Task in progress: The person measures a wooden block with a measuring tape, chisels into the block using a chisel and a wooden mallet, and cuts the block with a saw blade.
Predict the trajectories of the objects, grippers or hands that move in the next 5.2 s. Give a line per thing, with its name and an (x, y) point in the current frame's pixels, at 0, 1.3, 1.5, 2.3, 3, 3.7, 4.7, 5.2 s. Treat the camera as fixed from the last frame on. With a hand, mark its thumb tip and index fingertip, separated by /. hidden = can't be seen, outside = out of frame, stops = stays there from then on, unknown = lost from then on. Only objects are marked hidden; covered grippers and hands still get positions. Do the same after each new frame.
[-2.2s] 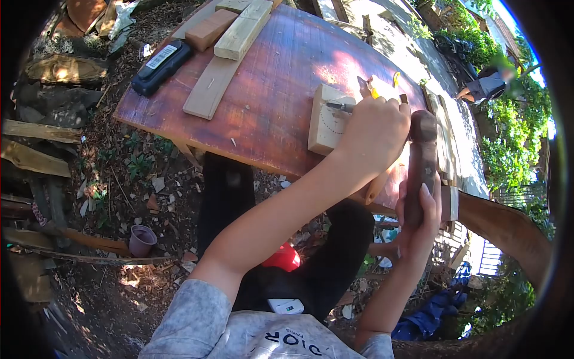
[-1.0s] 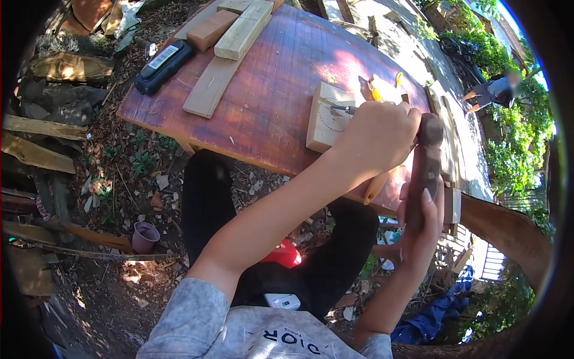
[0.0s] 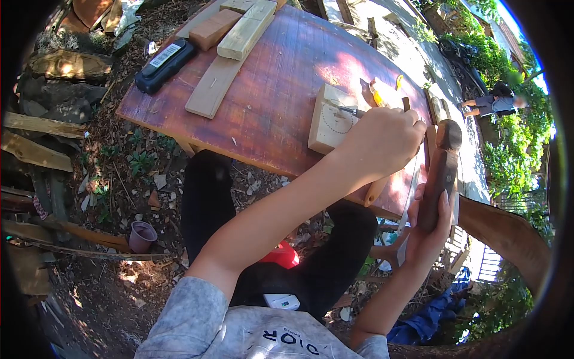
wood-handled chisel: (379, 121) (369, 113) (365, 110) (368, 111) (366, 110) (373, 113) (380, 115) (378, 114)
dark wooden mallet: (440, 174) (439, 173) (425, 175) (437, 175) (424, 168) (433, 174) (460, 182) (458, 181)
left hand: (414, 142)/(410, 132) (389, 126)/(389, 121) (387, 125)/(386, 119) (405, 125)/(398, 118) (401, 123)/(393, 116) (404, 123)/(399, 112) (410, 131)/(400, 121) (408, 127)/(399, 118)
right hand: (446, 192)/(442, 172) (443, 191)/(435, 170) (434, 190)/(428, 169) (439, 193)/(435, 169) (429, 188)/(426, 164) (439, 189)/(437, 166) (464, 200)/(456, 178) (461, 194)/(458, 172)

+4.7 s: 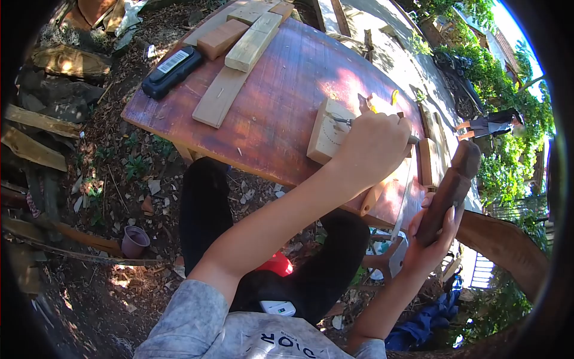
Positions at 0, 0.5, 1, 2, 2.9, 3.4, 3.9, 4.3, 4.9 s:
wood-handled chisel: (377, 130) (375, 129) (369, 127) (364, 124) (375, 129) (367, 121) stops
dark wooden mallet: (450, 192) (448, 192) (425, 188) (444, 188) (418, 188) (413, 185) (415, 183) (429, 184) (448, 180)
left hand: (404, 145)/(396, 136) (403, 142)/(394, 133) (397, 140)/(389, 131) (391, 137)/(384, 130) (406, 142)/(397, 135) (400, 142)/(393, 132) (398, 142)/(394, 132) (397, 138)/(393, 130) (396, 130)/(387, 122)
right hand: (455, 209)/(447, 189) (452, 203)/(449, 183) (433, 197)/(426, 179) (447, 198)/(436, 182) (426, 200)/(413, 188) (421, 198)/(406, 188) (423, 197)/(410, 184) (437, 201)/(424, 184) (450, 199)/(436, 179)

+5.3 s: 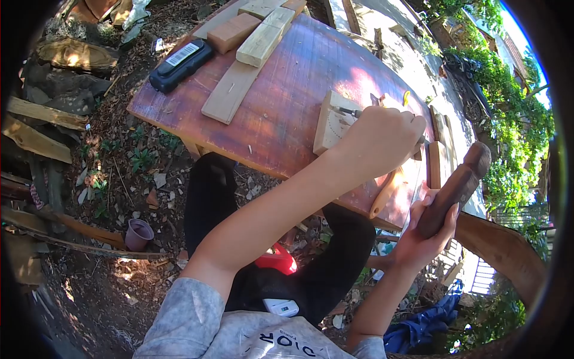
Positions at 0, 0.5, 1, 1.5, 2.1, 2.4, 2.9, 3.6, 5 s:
wood-handled chisel: (380, 124) (381, 124) (383, 121) (380, 116) (376, 114) (373, 115) (377, 122) (374, 117) (362, 113)
dark wooden mallet: (456, 189) (462, 191) (466, 190) (443, 172) (433, 172) (450, 172) (439, 177) (455, 175) (437, 168)
left hand: (413, 142)/(406, 134) (416, 142)/(410, 133) (416, 133)/(410, 124) (416, 128)/(408, 118) (409, 126)/(402, 117) (400, 122)/(397, 117) (405, 136)/(400, 128) (407, 132)/(399, 122) (392, 123)/(388, 115)
right hand: (458, 207)/(444, 186) (461, 211)/(448, 187) (452, 207)/(461, 183) (441, 195)/(438, 176) (438, 189)/(430, 170) (453, 188)/(438, 171) (446, 191)/(427, 180) (461, 192)/(445, 177) (431, 182)/(426, 164)

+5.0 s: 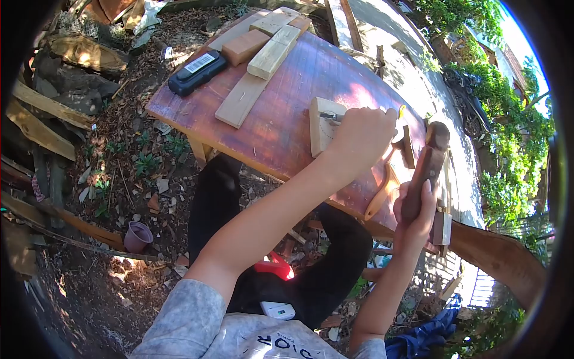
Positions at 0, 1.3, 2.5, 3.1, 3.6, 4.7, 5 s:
wood-handled chisel: (358, 123) (383, 120) stops
dark wooden mallet: (426, 171) (422, 191) (428, 201) stops
wooden block with carved circle: (327, 126) (327, 126) (327, 126) (330, 133) (327, 151) (328, 145) (327, 145)
long metal saw blade: (409, 200) (409, 200) (410, 202) (391, 192) (353, 177) (350, 168) (350, 168)
left hand: (384, 132)/(381, 125) (430, 304)/(451, 295) (346, 160)/(349, 99) (326, 151)/(353, 115) (343, 185)/(353, 141) (346, 171)/(350, 130) (345, 171)/(350, 132)
right hand: (421, 183)/(416, 169) (428, 201)/(438, 193) (402, 244)/(412, 224) (369, 261)/(381, 238) (350, 243)/(329, 233) (355, 239)/(373, 208) (356, 240)/(376, 205)

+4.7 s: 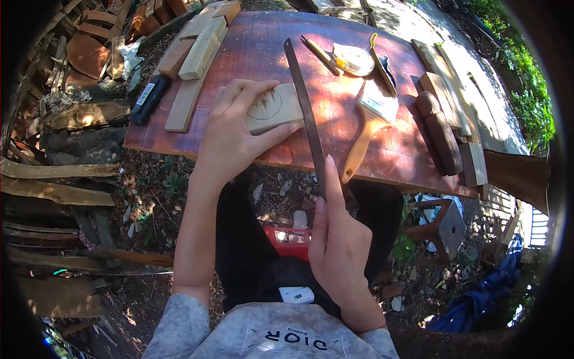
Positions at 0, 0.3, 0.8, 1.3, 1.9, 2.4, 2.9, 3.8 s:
wooden block with carved circle: (271, 109) (271, 110) (270, 108) (270, 112) (263, 102) (258, 97) (250, 93) (275, 106)
long metal saw blade: (309, 124) (309, 124) (311, 120) (322, 99) (334, 115) (324, 133) (330, 141) (318, 133)
left hand: (290, 129)/(274, 85) (289, 129)/(276, 87) (285, 128)/(274, 84) (293, 134)/(270, 83) (236, 88)/(216, 68) (229, 81)/(215, 73) (265, 91)/(233, 63) (284, 134)/(273, 73)
right hand: (323, 206)/(331, 162) (326, 206)/(331, 158) (333, 202)/(332, 152) (340, 169)/(342, 128) (348, 191)/(355, 152) (352, 202)/(354, 165) (372, 224)/(377, 191) (331, 205)/(346, 171)

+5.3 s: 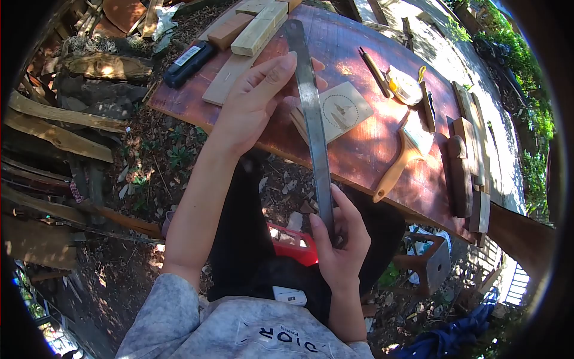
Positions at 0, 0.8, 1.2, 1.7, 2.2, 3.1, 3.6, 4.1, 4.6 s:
wooden block with carved circle: (334, 115) (334, 115) (334, 115) (334, 115) (334, 115) (334, 115) (333, 117) (335, 155) (364, 158)
long metal saw blade: (315, 131) (314, 131) (314, 130) (315, 130) (315, 130) (315, 142) (385, 146) (387, 131) (403, 138)
left hand: (287, 57)/(315, 65) (292, 60)/(319, 72) (291, 60)/(318, 75) (292, 60)/(319, 77) (290, 58)/(321, 83) (310, 75)/(316, 106) (338, 144)/(346, 96) (326, 185)/(349, 118) (367, 179)/(370, 120)
right hand: (313, 219)/(334, 188) (310, 220)/(328, 187) (309, 220)/(327, 187) (310, 220)/(328, 188) (311, 218)/(328, 187) (323, 216)/(304, 204) (378, 202)/(348, 207) (374, 193)/(345, 196) (390, 199)/(363, 194)

